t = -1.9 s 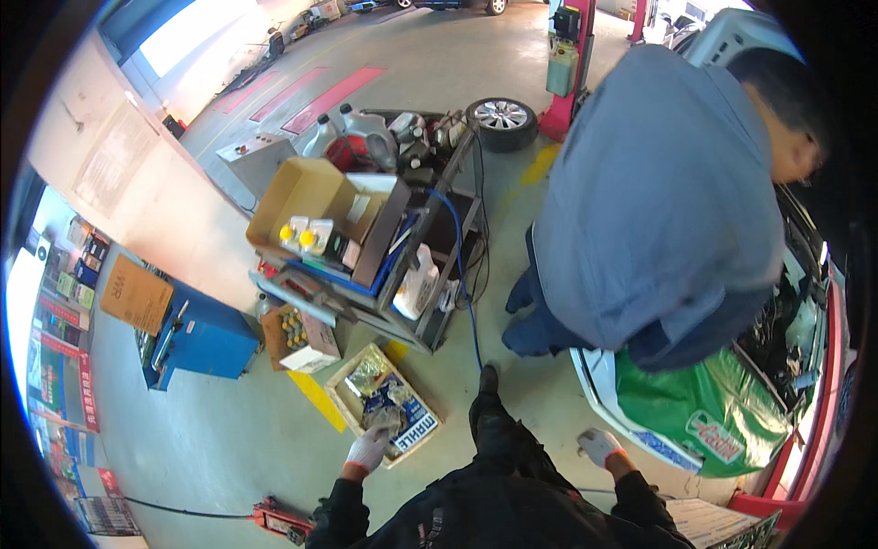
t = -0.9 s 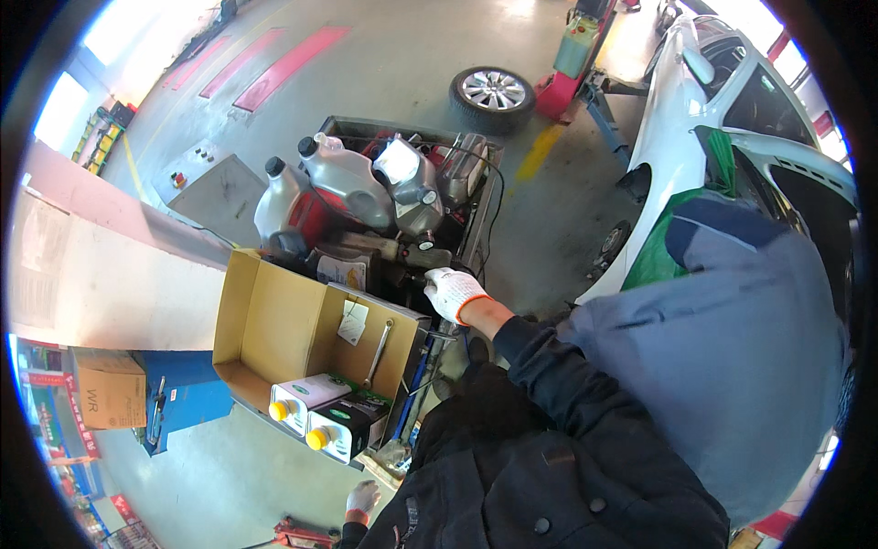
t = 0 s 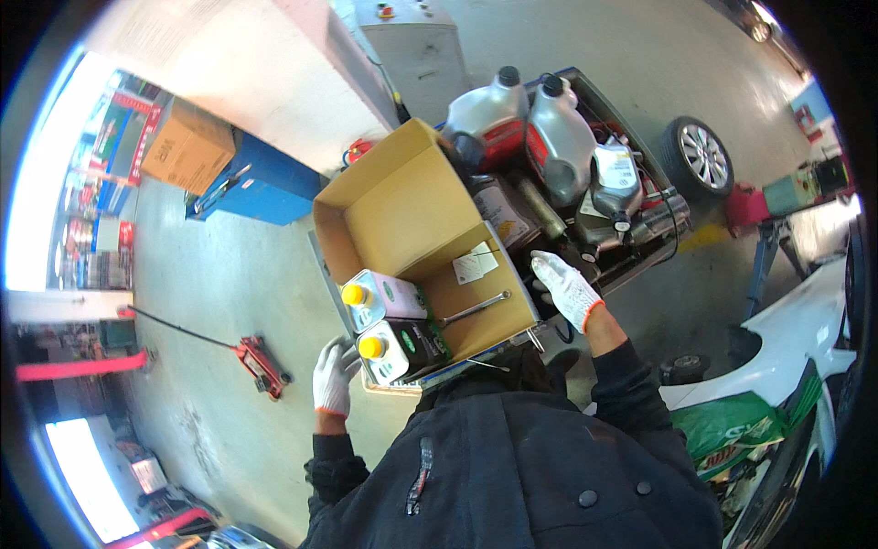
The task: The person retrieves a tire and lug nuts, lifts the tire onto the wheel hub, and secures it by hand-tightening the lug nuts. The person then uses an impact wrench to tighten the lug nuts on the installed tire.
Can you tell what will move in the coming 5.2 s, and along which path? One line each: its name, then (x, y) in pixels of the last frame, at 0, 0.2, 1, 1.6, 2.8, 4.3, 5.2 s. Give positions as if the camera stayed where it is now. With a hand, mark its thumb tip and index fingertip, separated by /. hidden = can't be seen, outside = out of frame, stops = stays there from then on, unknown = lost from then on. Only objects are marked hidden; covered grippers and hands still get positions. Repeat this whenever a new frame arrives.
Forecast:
open cardboard box: (425, 258) (410, 255) (408, 264) (468, 251) (609, 237) (636, 277) (644, 273)
white can with yellow cap: (383, 298) (378, 297) (360, 313) (400, 310) (515, 284) (558, 256) (568, 250)
black can with yellow cap: (403, 349) (398, 348) (373, 384) (400, 388) (480, 383) (502, 310) (513, 302)
silver combination wrench: (475, 307) (470, 308) (468, 322) (496, 342) (583, 361) (594, 360) (603, 362)
small white card: (484, 258) (483, 258) (490, 266) hidden (654, 329) outside outside
left hand: (337, 349)/(342, 338) (371, 324)/(376, 310) (374, 335)/(396, 331) (398, 350)/(420, 356) (489, 336)/(509, 349) (546, 371)/(552, 379) (548, 376)/(553, 380)
right hand: (535, 266)/(534, 258) (505, 287)/(514, 251) (523, 322)/(540, 268) (541, 305)/(551, 291) (622, 365)/(625, 362) outside outside

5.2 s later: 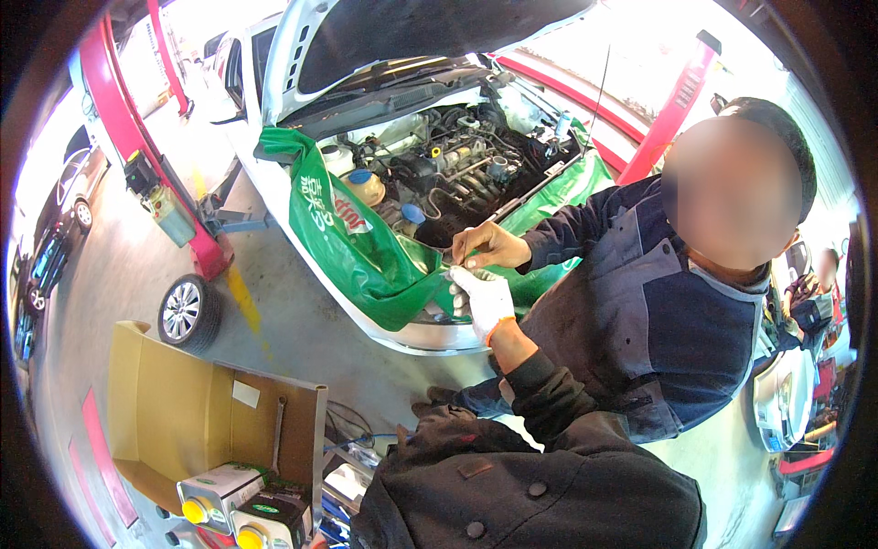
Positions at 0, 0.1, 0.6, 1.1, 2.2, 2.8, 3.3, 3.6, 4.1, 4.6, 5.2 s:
open cardboard box: (217, 423) (218, 422) (227, 445) (236, 497) outside outside outside outside outside outside hidden
white can with yellow cap: (221, 494) (222, 495) (249, 519) outside outside (593, 531) outside outside outside hidden hidden
black can with yellow cap: (270, 520) (271, 521) (313, 540) outside outside (577, 509) (504, 538) outside outside hidden hidden
silver combination wrench: (279, 434) (279, 433) (297, 450) (300, 481) (332, 518) outside outside outside outside outside outside
left hand: (318, 466)/(326, 454) (319, 468)/(327, 455) (308, 529)/(309, 512) outside outside (599, 501)/(592, 503) outside/(507, 547) (522, 529)/(516, 526) (622, 461)/(617, 461) (598, 467)/(593, 469) (668, 539)/(659, 538)
right hand: (454, 271)/(449, 278) (454, 269)/(451, 276) (469, 285)/(462, 290) (335, 406)/(322, 402) (346, 512)/(345, 511) (375, 541)/(372, 538) outside outside outside outside outside

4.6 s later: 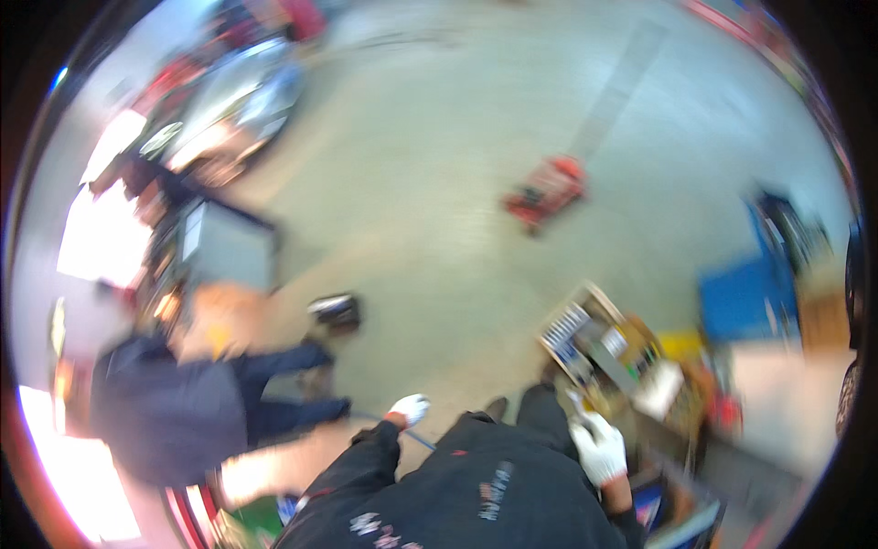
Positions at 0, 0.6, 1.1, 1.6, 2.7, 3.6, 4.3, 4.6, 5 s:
silver combination wrench: (536, 430) (481, 353) (295, 396) (224, 421) (159, 322) hidden hidden hidden hidden
left hand: (422, 411)/(427, 408) (435, 364)/(442, 356) (290, 412)/(301, 413) (223, 429)/(231, 424) (224, 445)/(220, 452) (217, 450)/(215, 453) (234, 455)/(228, 460) stops
right hand: (576, 429)/(575, 423) (500, 348)/(494, 343) (294, 384)/(301, 380) (214, 411)/(221, 416) (158, 324)/(158, 322) (178, 274)/(181, 271) (206, 358)/(206, 360) (187, 303)/(189, 301) (183, 257)/(185, 259)

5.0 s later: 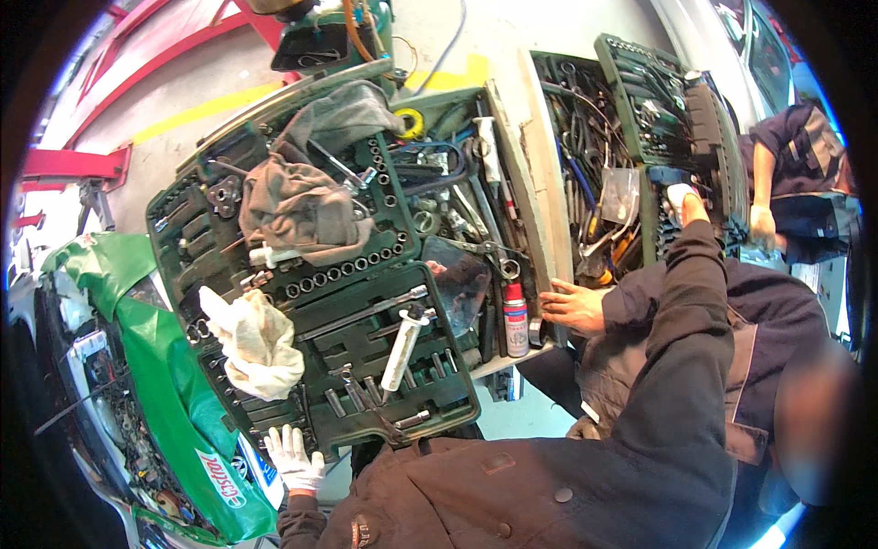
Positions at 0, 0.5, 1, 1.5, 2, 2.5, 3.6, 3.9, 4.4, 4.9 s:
left hand: (316, 454)/(296, 429) (313, 451)/(291, 429) (307, 454)/(279, 428) (305, 454)/(283, 426) (322, 449)/(303, 429) (423, 522)/(425, 519) outside outside outside outside
right hand: (667, 192)/(663, 199) (677, 197)/(670, 200) (662, 187)/(658, 184) (529, 264)/(544, 253) (540, 264)/(539, 260) (290, 499)/(306, 491) (331, 509)/(331, 505) outside/(313, 546) outside outside

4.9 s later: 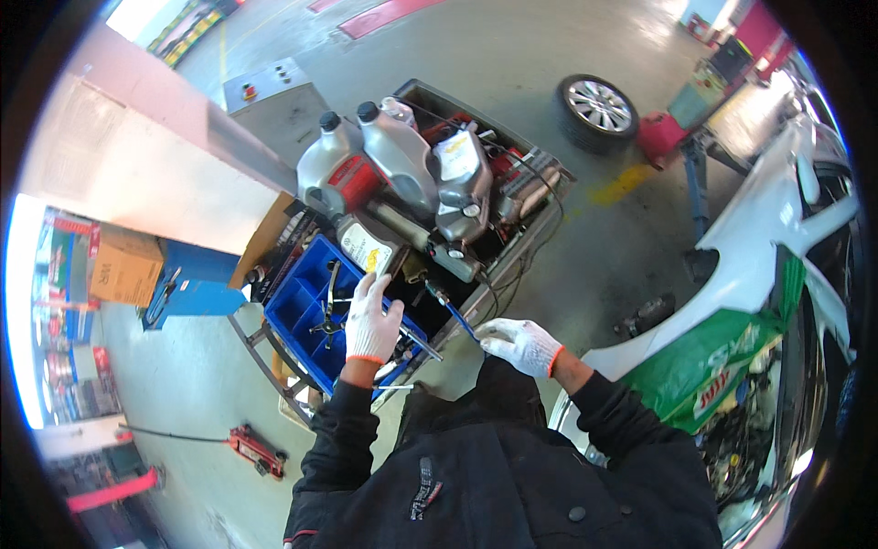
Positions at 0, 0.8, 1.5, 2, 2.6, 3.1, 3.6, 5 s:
small dark grey oil bottle: (368, 246) (383, 246) (258, 317) (268, 317) (276, 305) (271, 299) stops
pneumatic impact wrench: (414, 270) (442, 265) (376, 236) (332, 226) (420, 255) (515, 359) (528, 342) (534, 344)
bunch of pliers and screwdrivers: (374, 366) (374, 366) (374, 366) (374, 366) (374, 366) (374, 366) (377, 353) (277, 310)
left hand: (394, 303)/(383, 279) (348, 201)/(347, 204) (243, 340)/(232, 333) (246, 313)/(236, 311) (263, 311)/(247, 298) (394, 400)/(368, 367) (397, 364)/(374, 330) (287, 306)/(275, 290)
right hand: (485, 345)/(478, 335) (418, 282)/(422, 291) (394, 245)/(404, 255) (383, 246)/(375, 271) (456, 352)/(443, 325) (544, 403)/(531, 399) (557, 382)/(548, 379) (563, 384)/(546, 382)

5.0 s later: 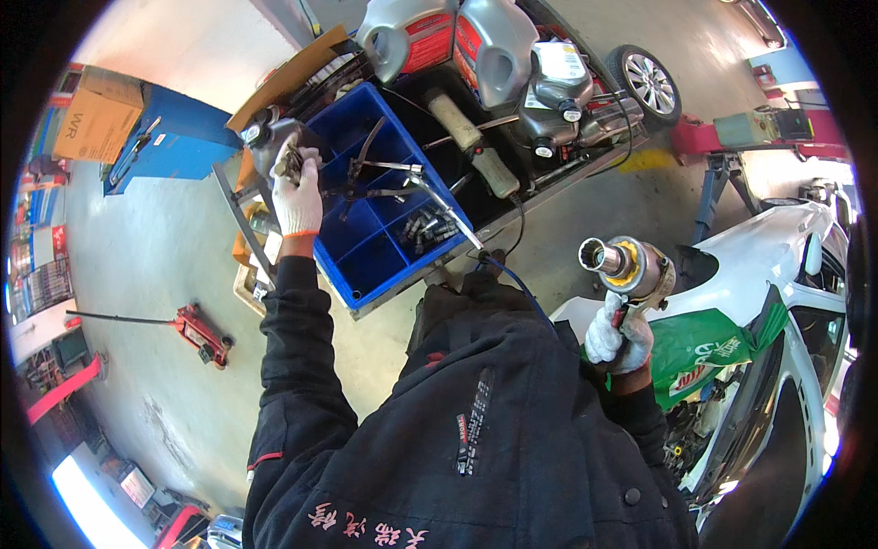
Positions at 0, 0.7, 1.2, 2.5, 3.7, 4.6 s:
pneumatic impact wrench: (631, 274) (634, 269) (630, 268) (653, 258) (692, 149) (631, 88)
bunch of pliers and screwdrivers: (291, 161) (281, 189) stops
three-jaw oil filter wrench: (351, 189) (351, 189) (351, 189) (339, 222) (327, 229) (327, 229)
left hand: (305, 157)/(293, 136) (283, 179)/(260, 183) (265, 200)/(246, 199) (346, 229)/(345, 214) (508, 91)/(517, 108) (551, 111)/(533, 109)
right hand: (634, 323)/(613, 316) (634, 320)/(611, 301) (631, 320)/(606, 301) (647, 309)/(626, 290) (700, 182)/(687, 176) (644, 121)/(633, 119)

